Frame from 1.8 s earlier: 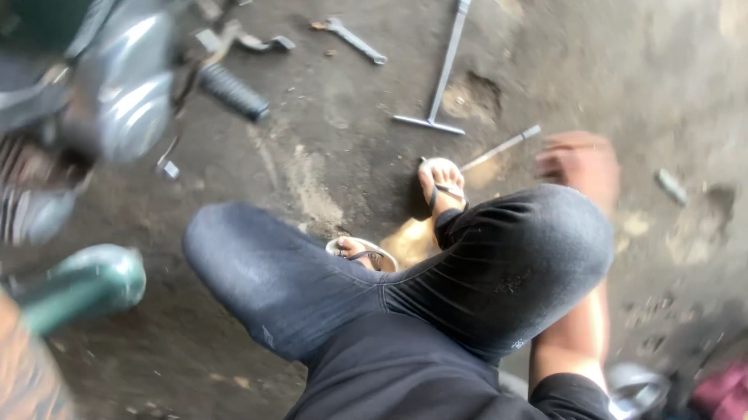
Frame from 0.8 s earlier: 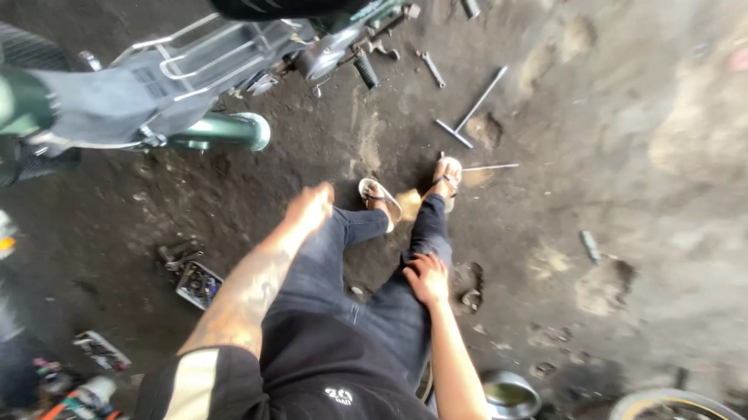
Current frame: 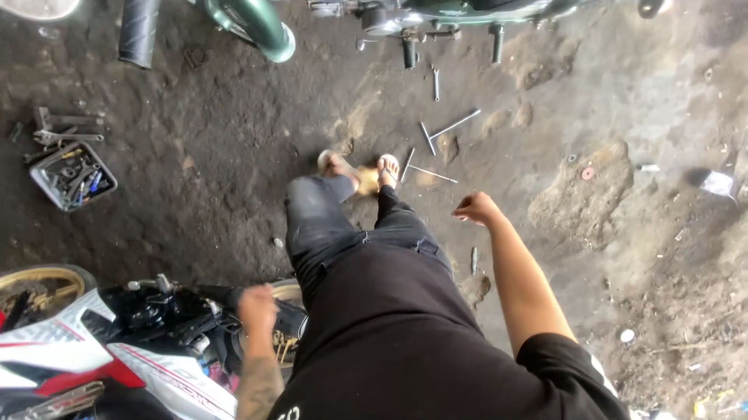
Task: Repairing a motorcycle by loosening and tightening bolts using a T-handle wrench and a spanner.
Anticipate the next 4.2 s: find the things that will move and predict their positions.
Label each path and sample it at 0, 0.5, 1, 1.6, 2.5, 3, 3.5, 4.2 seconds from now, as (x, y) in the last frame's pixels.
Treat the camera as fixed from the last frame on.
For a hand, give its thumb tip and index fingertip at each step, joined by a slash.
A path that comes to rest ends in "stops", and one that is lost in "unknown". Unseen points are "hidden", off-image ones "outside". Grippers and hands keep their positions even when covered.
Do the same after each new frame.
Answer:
chrome screw-in luggage hook: hidden hidden hidden hidden hidden (208, 16) (207, 13) (217, 1)
left hand: (276, 286)/(272, 291) (234, 292)/(223, 285) (224, 294)/(218, 292) (266, 274)/(260, 270) (215, 108)/(212, 105) (213, 14)/(210, 27) (211, 8)/(211, 25) (204, 16)/(217, 26)
right hand: (453, 211)/(458, 209) (424, 204)/(431, 202) (421, 209)/(430, 212) (449, 183)/(455, 181) (302, 124)/(302, 135) (213, 34)/(207, 40) (210, 30)/(207, 36) outside/(227, 14)

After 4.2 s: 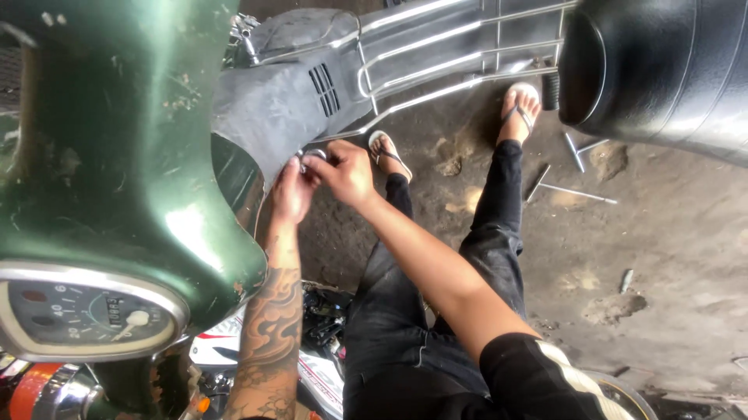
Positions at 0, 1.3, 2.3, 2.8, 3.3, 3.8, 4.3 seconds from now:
left hand: (296, 156)/(313, 161) (302, 165)/(308, 161) (297, 156)/(311, 158) (310, 164)/(314, 160) (298, 163)/(313, 160) (312, 157)/(325, 156) (300, 153)/(311, 156)
right hand: (304, 161)/(324, 170) (309, 163)/(309, 156) (310, 164)/(316, 164) (312, 157)/(312, 152) (319, 166)/(324, 155) (303, 183)/(315, 170) (309, 167)/(321, 163)

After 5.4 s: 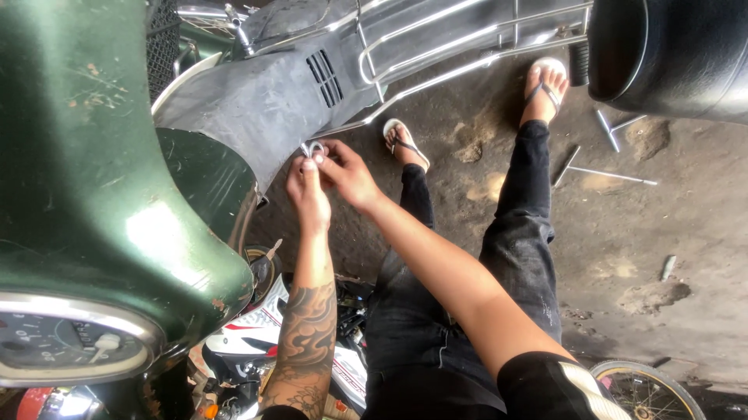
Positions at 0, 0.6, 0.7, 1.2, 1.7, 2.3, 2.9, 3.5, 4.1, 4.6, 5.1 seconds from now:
left hand: (301, 155)/(321, 155) (301, 158)/(318, 155) (296, 153)/(317, 158) (301, 157)/(320, 157) (289, 163)/(316, 154) (316, 155)/(317, 155) (311, 159)/(314, 150) (308, 157)/(313, 153) (289, 161)/(299, 153) (304, 161)/(307, 156) (297, 167)/(307, 147)
right hand: (315, 157)/(315, 148) (310, 168)/(316, 149) (306, 171)/(314, 147) (311, 162)/(317, 151) (315, 162)/(322, 144) (314, 156)/(318, 151) (310, 167)/(313, 155) (314, 157)/(313, 146) (344, 155)/(341, 131) (378, 171)/(378, 158) unknown

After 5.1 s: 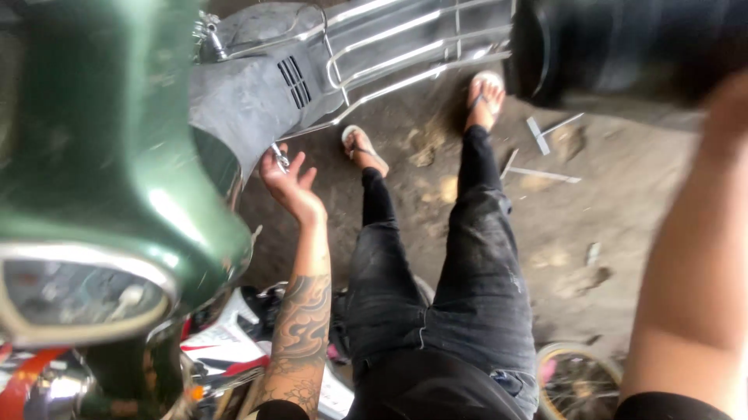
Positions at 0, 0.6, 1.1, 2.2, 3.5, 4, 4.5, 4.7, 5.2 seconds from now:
left hand: (269, 170)/(276, 151) (284, 155)/(305, 133) (303, 146)/(304, 158) (293, 155)/(273, 152) (286, 155)/(289, 145) (301, 154)/(289, 152) (286, 169)/(272, 160) (300, 155)/(279, 150) (307, 148)/(271, 156)

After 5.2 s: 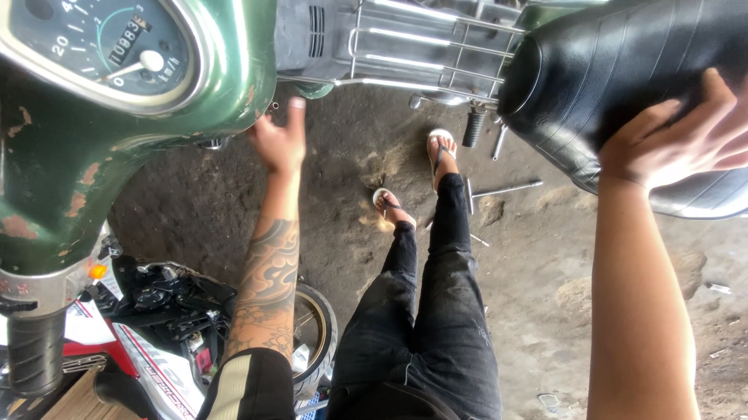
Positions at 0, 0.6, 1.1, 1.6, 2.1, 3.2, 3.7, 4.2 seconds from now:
chrome screw-in luggage hook: (272, 106) (274, 103) (281, 99) (278, 102) (279, 102) (273, 96) (271, 98) (359, 175)
left hand: (291, 99)/(249, 92) (268, 101)/(271, 98) (261, 101)/(263, 93) (265, 95)/(277, 99) (268, 104)/(263, 93) (276, 99)/(259, 90) (257, 91)/(271, 97) (369, 164)/(362, 167)
right hand: (671, 102)/(707, 80) (673, 101)/(705, 79) (672, 101)/(709, 78) (673, 100)/(706, 78) (674, 99)/(709, 77) (672, 99)/(705, 77) (672, 100)/(706, 78) (654, 114)/(691, 119)

